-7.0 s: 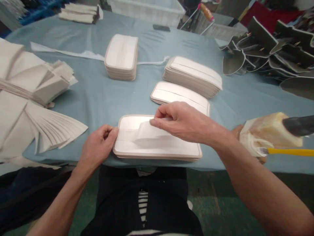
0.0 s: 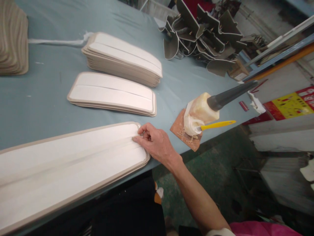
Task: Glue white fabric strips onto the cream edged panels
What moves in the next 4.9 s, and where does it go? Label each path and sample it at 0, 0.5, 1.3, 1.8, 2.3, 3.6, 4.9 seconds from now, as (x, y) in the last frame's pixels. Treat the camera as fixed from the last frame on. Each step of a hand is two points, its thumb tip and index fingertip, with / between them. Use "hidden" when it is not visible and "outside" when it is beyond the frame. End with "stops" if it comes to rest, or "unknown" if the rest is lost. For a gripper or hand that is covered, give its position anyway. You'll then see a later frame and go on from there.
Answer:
right hand: (134, 139)/(138, 136) (149, 134)/(147, 133) (80, 210)/(92, 154) (83, 208)/(94, 154) (120, 183)/(126, 145) (62, 149)/(77, 132) (92, 134)/(99, 135)

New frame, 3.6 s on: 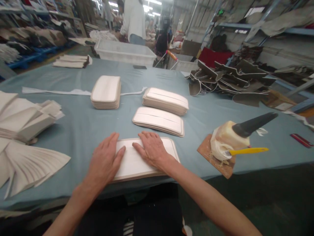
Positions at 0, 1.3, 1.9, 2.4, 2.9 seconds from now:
stack of cream edged panels: (135, 159) (135, 159) (135, 159) (135, 159) (135, 175)
left hand: (123, 149)/(119, 137) (137, 140)/(134, 132) (125, 136)/(125, 132) unknown
right hand: (134, 144)/(139, 137) (145, 140)/(147, 143) (136, 148)/(146, 143) (135, 149)/(145, 143) (135, 158)/(143, 155)

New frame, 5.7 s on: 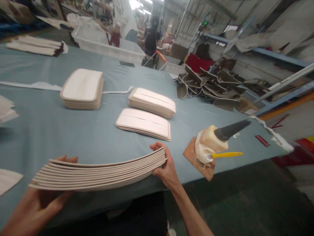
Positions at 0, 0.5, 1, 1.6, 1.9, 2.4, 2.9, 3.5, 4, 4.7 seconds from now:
white fabric strip: hidden hidden hidden hidden (115, 151) (86, 76) (80, 70) (86, 82) (87, 85) (90, 89)
stack of cream edged panels: (105, 176) (114, 178) (118, 180) (118, 169) (112, 150) (79, 74) (75, 71) (83, 83) (84, 86) (88, 91)
right hand: (148, 171)/(155, 146) (152, 172)/(157, 149) (153, 171)/(157, 155) (152, 161)/(153, 152) (147, 125)/(147, 123) (78, 24)/(96, 38) (73, 34)/(80, 40) (79, 56)/(82, 60) (80, 60)/(84, 64) (82, 68)/(88, 73)

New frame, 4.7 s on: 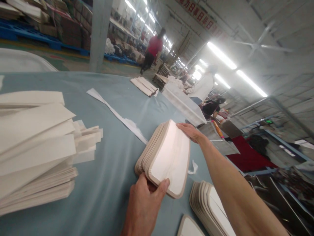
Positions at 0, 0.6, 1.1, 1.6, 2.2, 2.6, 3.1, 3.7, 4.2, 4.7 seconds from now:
white fabric strip: (173, 156) (172, 156) (171, 161) (169, 159) (169, 157) (169, 149) (169, 149) (169, 149) (178, 150) (182, 154)
stack of cream edged panels: (169, 157) (168, 158) (168, 159) (167, 159) (167, 157) (166, 150) (166, 150) (166, 150) (174, 152) (178, 155)
left hand: (165, 179)/(159, 180) (165, 179)/(160, 178) (165, 178)/(160, 180) (163, 178)/(158, 182) (166, 179)/(153, 191) (168, 231)/outside outside (176, 197)/(156, 160) (178, 193)/(159, 146) (171, 176)/(159, 146)
right hand: (175, 125)/(174, 129) (172, 124)/(174, 132) (164, 136)/(167, 127) (159, 138)/(165, 130) (159, 137)/(166, 129) (160, 134)/(166, 127) (183, 130)/(182, 126) (207, 206)/(190, 177) (158, 182)/(197, 168) (159, 179)/(199, 170)

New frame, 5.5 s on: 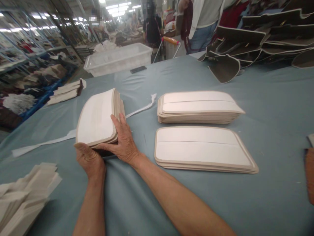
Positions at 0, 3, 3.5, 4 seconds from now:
white fabric strip: (97, 117) (88, 119) stops
stack of cream edged panels: (99, 119) (93, 123) stops
right hand: (93, 148)/(110, 114) (257, 228)/(246, 225) (231, 170)/(230, 152) (193, 165)/(193, 140)

